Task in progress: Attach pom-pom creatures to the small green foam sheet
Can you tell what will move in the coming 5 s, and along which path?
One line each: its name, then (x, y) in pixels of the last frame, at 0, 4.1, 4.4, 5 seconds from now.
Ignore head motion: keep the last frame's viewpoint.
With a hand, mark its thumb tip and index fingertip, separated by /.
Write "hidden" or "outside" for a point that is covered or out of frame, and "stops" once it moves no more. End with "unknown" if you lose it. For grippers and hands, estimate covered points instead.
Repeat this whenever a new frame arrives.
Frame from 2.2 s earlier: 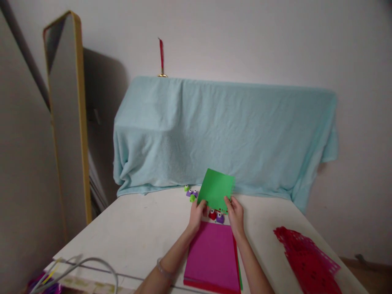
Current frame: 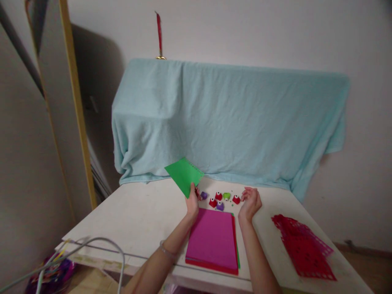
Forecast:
small green sheet: (184, 176) (204, 175) (205, 175) (207, 176)
left hand: (194, 183)/(197, 191) (212, 190)/(211, 198) (212, 190)/(212, 193) (212, 191)/(212, 190)
right hand: (255, 189)/(246, 189) (216, 197)/(218, 190) stops

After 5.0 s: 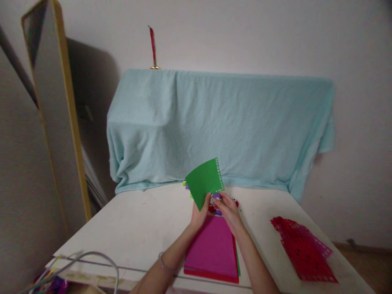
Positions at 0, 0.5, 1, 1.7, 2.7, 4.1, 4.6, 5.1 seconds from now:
small green sheet: (205, 180) (206, 181) (209, 182) (208, 182) (213, 183) (207, 179) stops
left hand: (210, 196)/(210, 195) (211, 196)/(211, 198) (211, 197)/(212, 199) (212, 196)/(212, 206) (214, 199)/(214, 208) (209, 195)/(210, 198) stops
right hand: (215, 200)/(216, 194) (215, 200)/(216, 197) (216, 200)/(217, 197) (216, 200)/(216, 194) (219, 197)/(221, 206) (214, 202)/(214, 197) stops

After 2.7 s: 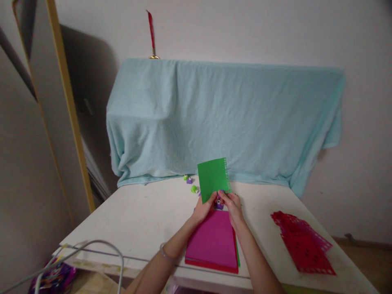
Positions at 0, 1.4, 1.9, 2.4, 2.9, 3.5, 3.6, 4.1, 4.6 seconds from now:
left hand: (215, 193)/(215, 202) (210, 189)/(211, 192) (210, 189)/(211, 192) (210, 189)/(211, 192) (211, 190)/(212, 194) stops
right hand: (220, 192)/(221, 200) (215, 196)/(215, 191) (215, 196)/(215, 191) (214, 196)/(214, 191) (215, 196)/(215, 191) (216, 194)/(216, 191) (216, 195)/(215, 191) (215, 195)/(214, 193) (215, 194)/(215, 196)

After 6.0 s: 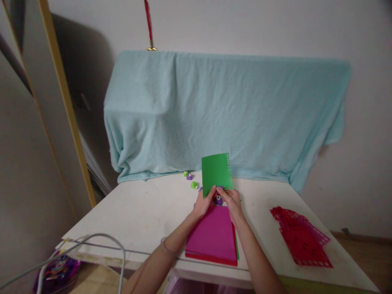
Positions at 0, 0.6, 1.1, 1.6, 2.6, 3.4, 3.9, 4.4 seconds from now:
small green sheet: (217, 172) (212, 171) (205, 169) (200, 169) (194, 170) stops
left hand: (214, 187)/(215, 193) (213, 186)/(214, 187) (211, 185)/(212, 189) (204, 183)/(208, 189) (200, 183)/(201, 186) stops
right hand: (218, 188)/(218, 193) (225, 185)/(224, 187) (234, 183)/(233, 180) (224, 188)/(226, 186) (220, 189)/(222, 189) (219, 189)/(221, 192) (218, 191)/(221, 191) (218, 192)/(220, 191)

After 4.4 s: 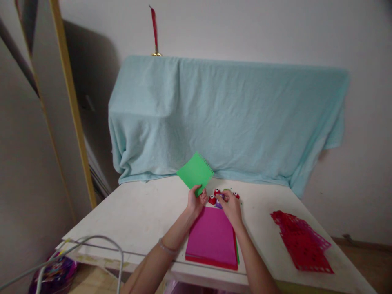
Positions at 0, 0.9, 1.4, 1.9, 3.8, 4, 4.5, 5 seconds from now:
small green sheet: (195, 172) (195, 172) (195, 172) (195, 172) hidden (206, 171) (209, 172) (212, 174)

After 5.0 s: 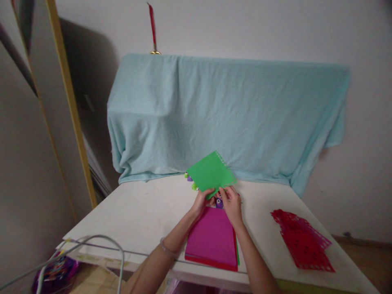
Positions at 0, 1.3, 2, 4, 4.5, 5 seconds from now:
small green sheet: (211, 173) (213, 179) (212, 178) (183, 175) (201, 173) (211, 176)
purple one-eyed creature: hidden hidden hidden (221, 196) (220, 194) (229, 181)
left hand: (214, 189)/(217, 196) (216, 190)/(214, 203) (214, 188)/(213, 200) (190, 179)/(194, 188) (203, 181)/(204, 187) (210, 186)/(210, 191)
right hand: (221, 189)/(221, 195) (227, 189)/(225, 189) (226, 190)/(225, 188) (243, 190)/(242, 186) (221, 197)/(220, 194) (227, 185)/(230, 180)

